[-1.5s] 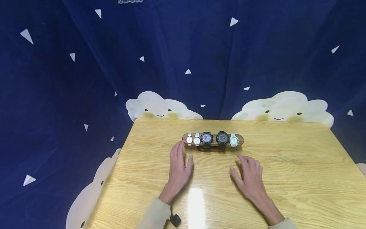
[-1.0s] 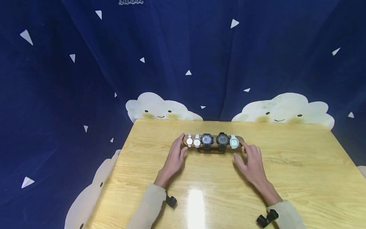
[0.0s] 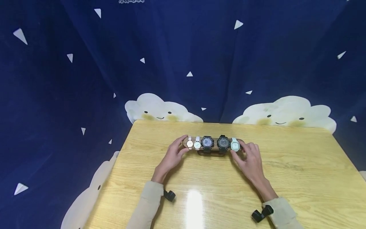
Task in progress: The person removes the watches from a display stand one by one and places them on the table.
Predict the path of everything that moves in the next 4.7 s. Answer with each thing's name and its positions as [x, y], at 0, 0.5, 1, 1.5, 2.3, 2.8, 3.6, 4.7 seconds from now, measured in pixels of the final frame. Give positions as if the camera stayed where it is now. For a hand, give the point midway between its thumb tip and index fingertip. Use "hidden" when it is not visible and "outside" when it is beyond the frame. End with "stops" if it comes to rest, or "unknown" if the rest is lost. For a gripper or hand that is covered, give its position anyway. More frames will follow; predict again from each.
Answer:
mint green digital watch: [235, 145] [235, 145] [236, 145] [237, 145] [240, 144] [248, 143] [252, 144] [252, 145]
right hand: [236, 147] [236, 146] [237, 147] [238, 146] [242, 146] [249, 145] [253, 146] [253, 145]

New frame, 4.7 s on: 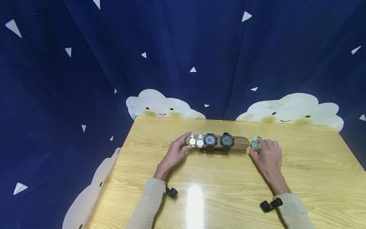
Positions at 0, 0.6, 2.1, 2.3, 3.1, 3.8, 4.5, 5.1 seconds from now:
mint green digital watch: [256, 143] [258, 142] [264, 143] stops
right hand: [257, 144] [259, 144] [262, 149] [260, 149] [235, 144] [230, 144] stops

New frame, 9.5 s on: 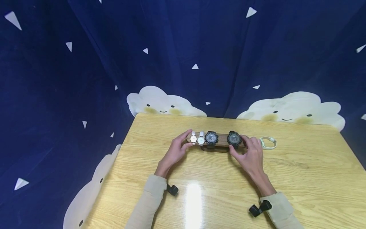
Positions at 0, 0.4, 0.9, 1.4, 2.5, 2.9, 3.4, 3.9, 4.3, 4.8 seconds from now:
black round digital sports watch: [234, 139] [234, 139] [235, 139] [236, 139] [240, 140] [242, 140] [245, 140] [247, 140] [250, 139] [252, 139]
right hand: [237, 141] [237, 142] [238, 142] [239, 142] [243, 142] [245, 143] [249, 142] [250, 142] [253, 142] [255, 142]

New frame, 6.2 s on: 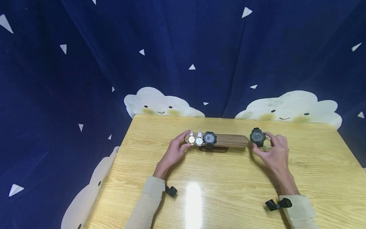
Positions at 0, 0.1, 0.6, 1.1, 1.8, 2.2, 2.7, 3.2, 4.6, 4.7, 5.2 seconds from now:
black round digital sports watch: [257, 137] [258, 137] [261, 137] [264, 137] [270, 137] [273, 137] [279, 137] [282, 138] [288, 141] stops
right hand: [261, 140] [261, 140] [264, 139] [267, 139] [272, 139] [277, 139] [282, 139] [285, 140] [290, 143] stops

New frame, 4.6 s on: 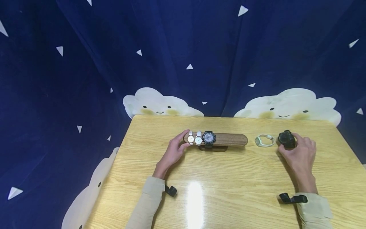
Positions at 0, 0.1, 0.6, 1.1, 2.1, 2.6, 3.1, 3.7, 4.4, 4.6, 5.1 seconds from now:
right hand: [289, 141] [289, 141] [288, 142] [288, 142] [288, 142] [288, 143] [288, 142] [280, 140] [258, 144] [253, 143] [244, 141]

